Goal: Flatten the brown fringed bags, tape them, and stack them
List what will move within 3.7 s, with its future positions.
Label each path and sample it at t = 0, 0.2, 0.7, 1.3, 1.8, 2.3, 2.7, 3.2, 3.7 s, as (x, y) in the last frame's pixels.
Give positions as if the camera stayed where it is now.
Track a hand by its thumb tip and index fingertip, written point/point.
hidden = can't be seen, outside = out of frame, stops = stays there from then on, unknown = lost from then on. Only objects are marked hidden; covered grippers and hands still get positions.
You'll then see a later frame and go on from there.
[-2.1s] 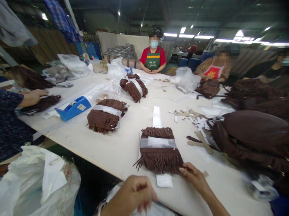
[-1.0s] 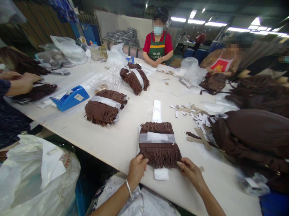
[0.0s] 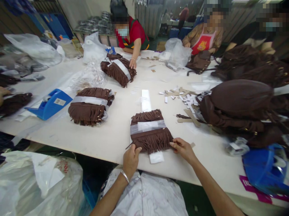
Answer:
left hand: (139, 148)/(136, 154) (139, 148)/(136, 154) (142, 153)/(140, 152) (139, 151)/(138, 156) (143, 154)/(140, 159) (140, 152)/(139, 155) (144, 154)/(142, 142) (151, 161)/(144, 142) (139, 157)/(136, 143)
right hand: (171, 143)/(172, 145) (171, 143)/(172, 145) (171, 144)/(172, 144) (172, 144)/(173, 144) (172, 145)/(172, 145) (171, 144)/(173, 145) (169, 143)/(168, 134) (163, 149)/(161, 138) (167, 147)/(166, 136)

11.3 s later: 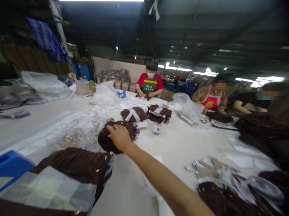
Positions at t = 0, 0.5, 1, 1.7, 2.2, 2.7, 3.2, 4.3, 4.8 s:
brown fringed bucket bag: (221, 201) (221, 201) (221, 201) outside outside (179, 182) (180, 171) (211, 199) (211, 199)
right hand: (112, 132)/(111, 126) outside (168, 183)/(166, 170) outside outside (181, 169)/(179, 164) (179, 156)/(184, 151) unknown

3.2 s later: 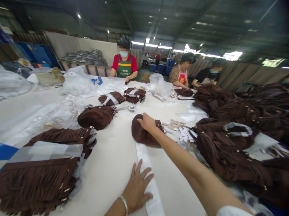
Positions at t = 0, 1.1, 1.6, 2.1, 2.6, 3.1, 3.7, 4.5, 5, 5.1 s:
brown fringed bucket bag: (228, 153) (228, 153) (228, 153) (198, 185) outside outside (186, 214) (187, 215) outside outside
left hand: (150, 198)/(155, 175) (146, 165)/(141, 152) (196, 207)/(188, 183) (184, 196)/(190, 194) outside outside/(169, 212) outside outside outside outside
right hand: (140, 118)/(144, 115) (179, 190)/(190, 173) unknown

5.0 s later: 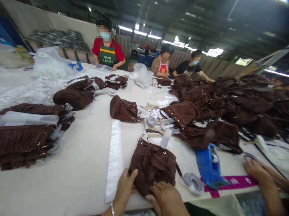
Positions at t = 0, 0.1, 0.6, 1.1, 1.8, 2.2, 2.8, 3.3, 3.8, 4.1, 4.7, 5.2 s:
brown fringed bucket bag: (153, 168) (152, 169) (156, 167) (153, 165) (154, 163) (155, 164) (157, 164) (154, 162) (155, 164) (155, 164) (153, 165) (150, 164)
left hand: (138, 169)/(136, 170) (138, 167)/(136, 170) (138, 167)/(133, 172) (138, 164)/(136, 166) (169, 195)/(176, 183) (166, 199)/(172, 178) (165, 186)/(169, 175) (163, 188)/(171, 180) (162, 188)/(170, 183) (161, 187)/(169, 183) (162, 198)/(174, 196) (174, 200)/(173, 194)
right hand: (150, 188)/(150, 185) (147, 158)/(148, 157) (140, 136)/(144, 139) (142, 174)/(143, 160) (169, 199)/(168, 182) (181, 203)/(184, 183) (186, 193)/(185, 191) (175, 190)/(175, 188) (179, 198)/(180, 190) (175, 196)/(171, 192) (178, 203)/(173, 198) (177, 148)/(175, 148)

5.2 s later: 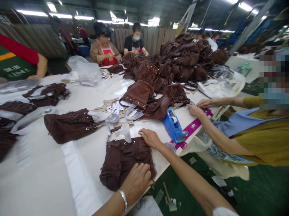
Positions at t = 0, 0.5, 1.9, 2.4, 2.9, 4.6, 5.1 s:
brown fringed bucket bag: (126, 163) (127, 160) (129, 165) (130, 165) (126, 171) (62, 202) hidden
left hand: (152, 181)/(151, 176) (151, 181)/(158, 169) (108, 172)/(107, 162) (110, 176)/(113, 161) (102, 166)/(108, 160) outside/(42, 209) unknown
right hand: (140, 133)/(140, 134) (134, 133)/(137, 132) (144, 158)/(149, 149) (150, 159)/(155, 154) (148, 163)/(153, 153) (79, 209)/(70, 198) unknown

